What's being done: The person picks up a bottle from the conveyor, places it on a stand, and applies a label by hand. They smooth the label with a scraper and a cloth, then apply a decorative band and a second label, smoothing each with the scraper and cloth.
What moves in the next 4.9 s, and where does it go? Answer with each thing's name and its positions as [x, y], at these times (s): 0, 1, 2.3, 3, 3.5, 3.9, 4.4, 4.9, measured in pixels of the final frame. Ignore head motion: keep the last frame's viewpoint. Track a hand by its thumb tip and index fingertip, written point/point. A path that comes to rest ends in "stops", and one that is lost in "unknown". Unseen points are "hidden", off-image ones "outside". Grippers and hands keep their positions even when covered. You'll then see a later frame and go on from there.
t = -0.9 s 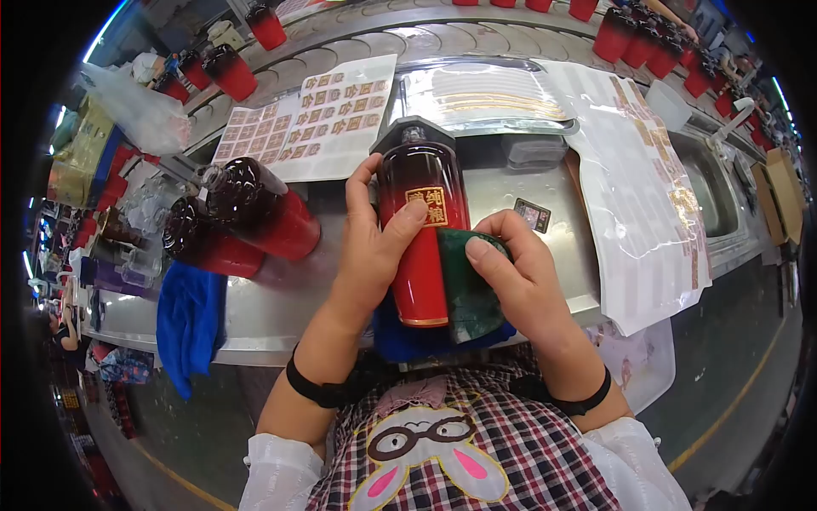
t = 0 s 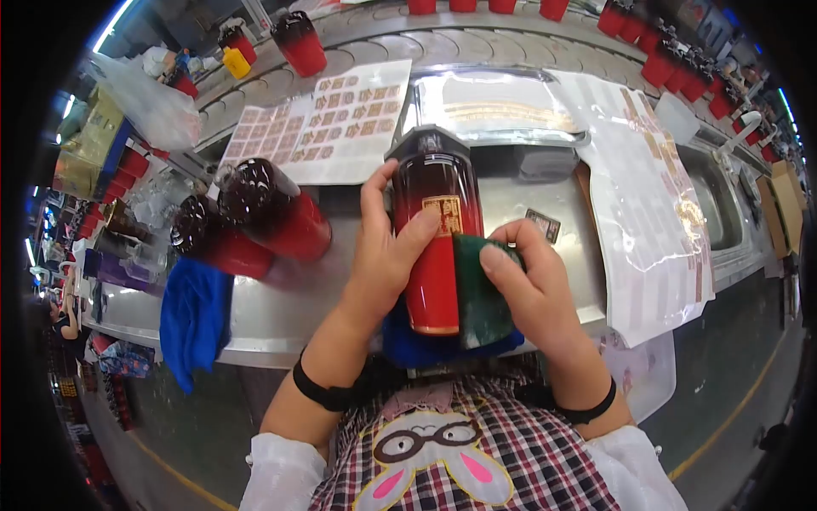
dark green scraper: [483, 289] [484, 289] [483, 289] [533, 261] [495, 220] [496, 225] [498, 231] [493, 169]
left hand: [431, 210]/[402, 166] [436, 208]/[396, 164] [434, 202]/[401, 164] [428, 212]/[399, 165] [429, 213]/[398, 167] [411, 209]/[398, 166] [429, 219]/[396, 166] [424, 215]/[399, 166]
right hand: [485, 254]/[490, 249] [484, 251]/[489, 246] [483, 252]/[488, 245] [530, 229]/[524, 213] [490, 252]/[452, 202] [488, 252]/[449, 204] [499, 221]/[501, 182] [498, 173]/[481, 141]

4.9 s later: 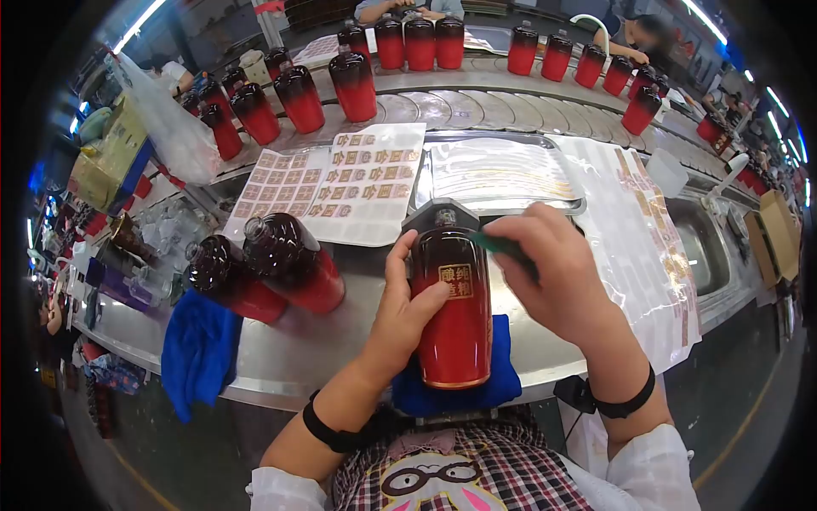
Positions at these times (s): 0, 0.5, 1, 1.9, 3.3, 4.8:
dark green scraper: [507, 252] [502, 287] hidden hidden [501, 271] [485, 291]
left hand: [443, 285]/[418, 236] [443, 276]/[420, 235] [443, 274]/[418, 233] [442, 270]/[420, 233] [435, 265]/[422, 235] [435, 279]/[413, 242]
right hand: [510, 253]/[500, 228] [500, 313]/[465, 272] [495, 315]/[467, 271] [493, 310]/[468, 262] [497, 296]/[467, 261] [485, 281]/[487, 268]

